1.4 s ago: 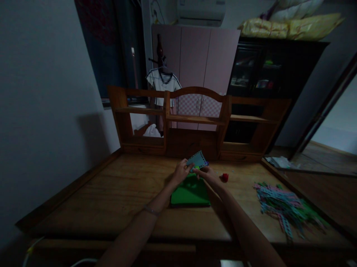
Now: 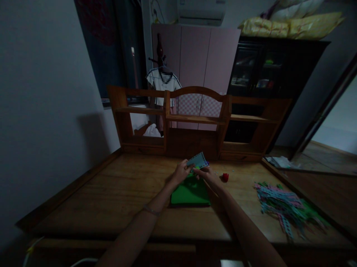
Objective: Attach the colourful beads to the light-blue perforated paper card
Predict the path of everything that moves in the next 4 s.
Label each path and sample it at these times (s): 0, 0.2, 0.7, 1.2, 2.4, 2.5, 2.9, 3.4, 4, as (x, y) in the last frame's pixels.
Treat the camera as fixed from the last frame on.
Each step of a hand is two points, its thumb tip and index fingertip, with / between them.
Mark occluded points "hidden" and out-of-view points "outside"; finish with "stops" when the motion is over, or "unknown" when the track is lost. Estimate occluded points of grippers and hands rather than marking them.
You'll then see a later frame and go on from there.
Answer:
light-blue perforated paper card: (197, 162) (197, 161) (195, 159) (193, 157) (189, 155) (189, 155) (188, 154) (190, 155) (189, 158)
small lime-green craft punch: (197, 168) (198, 168) hidden hidden (207, 161) (207, 161) (212, 158) (210, 159) (208, 160)
left hand: (194, 166)/(193, 166) (194, 166)/(194, 166) (192, 163)/(192, 164) (191, 161)/(191, 163) (188, 159)/(189, 160) (188, 159)/(189, 160) (188, 159)/(189, 163) (189, 160)/(189, 166) (192, 163)/(191, 162)
right hand: (196, 169)/(198, 177) (197, 169)/(197, 175) (195, 170)/(195, 174) (196, 166)/(194, 173) (212, 156)/(204, 160) (212, 156)/(203, 159) (218, 156)/(210, 157) (215, 156)/(207, 158) (213, 157)/(206, 160)

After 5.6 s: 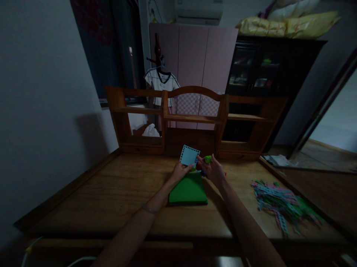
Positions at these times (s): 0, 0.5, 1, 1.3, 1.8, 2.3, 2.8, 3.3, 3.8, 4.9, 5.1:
small lime-green craft punch: (208, 159) (204, 162) (204, 162) (202, 162) (206, 161) (207, 160) (206, 161) (206, 159) (200, 162) (205, 160) (207, 159)
left hand: (194, 165)/(192, 163) (192, 164)/(192, 163) (189, 160)/(189, 162) (190, 163)/(189, 162) (186, 160)/(186, 159) (186, 159)/(186, 160) (190, 161)/(190, 161) (185, 159)/(187, 163) (189, 161)/(190, 165) (190, 162)/(190, 171) (190, 163)/(190, 171)
right hand: (213, 155)/(207, 159) (209, 157)/(204, 162) (207, 158)/(202, 162) (206, 159)/(202, 161) (208, 157)/(205, 159) (209, 156)/(206, 159) (209, 157)/(205, 160) (209, 157)/(202, 157) (205, 161)/(200, 161) (210, 157)/(204, 158) (212, 157)/(205, 158)

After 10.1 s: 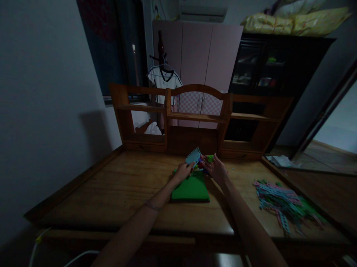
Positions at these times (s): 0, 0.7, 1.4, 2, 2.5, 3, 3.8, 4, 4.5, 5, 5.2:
small lime-green craft punch: (210, 158) (211, 159) (210, 159) (210, 158) (211, 158) (201, 163) stops
right hand: (215, 155)/(210, 157) (216, 155)/(211, 157) (214, 155)/(210, 157) (214, 155)/(210, 157) (216, 155)/(210, 157) (205, 161)/(202, 163) (204, 161)/(202, 162) (204, 161)/(202, 162) (204, 161)/(202, 162) (200, 166)/(200, 165) (200, 167)/(199, 166)

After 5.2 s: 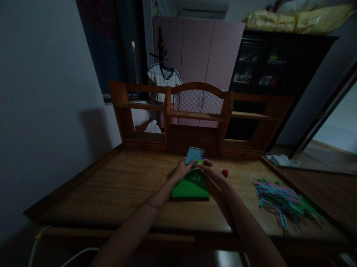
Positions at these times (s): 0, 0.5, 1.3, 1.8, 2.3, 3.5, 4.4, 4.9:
small lime-green craft punch: (200, 162) (200, 163) (200, 163) (201, 164) (203, 162) (211, 158) (212, 157) (219, 152)
right hand: (200, 166)/(199, 165) (199, 167)/(198, 163) (200, 166)/(198, 163) (200, 166)/(198, 163) (202, 164)/(201, 163) (216, 154)/(210, 159) (217, 152)/(211, 159) (224, 152)/(220, 151)

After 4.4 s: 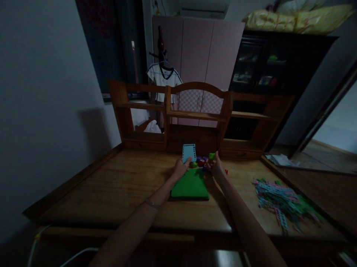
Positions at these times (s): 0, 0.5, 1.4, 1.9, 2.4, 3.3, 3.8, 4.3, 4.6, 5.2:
light-blue perforated paper card: (189, 154) (189, 153) (178, 150) (174, 150) (176, 150) (189, 154) (190, 154) stops
small lime-green craft punch: (212, 156) (219, 151) (216, 161) hidden hidden hidden hidden hidden (216, 164) (216, 164)
small purple craft punch: hidden (213, 173) hidden hidden (210, 156) (206, 159) (203, 159) (201, 161) stops
left hand: (191, 158)/(189, 166) (192, 159)/(190, 165) (183, 155)/(183, 161) (180, 154)/(181, 158) (182, 154)/(183, 160) (193, 160)/(191, 165) (194, 161)/(194, 162) stops
right hand: (217, 152)/(211, 158) (223, 152)/(219, 151) (214, 162)/(216, 161) (211, 159)/(212, 157) (207, 159)/(209, 157) (209, 157)/(206, 155) (204, 159)/(202, 158) (202, 161)/(201, 160) (200, 164)/(200, 161) (199, 165)/(199, 161)

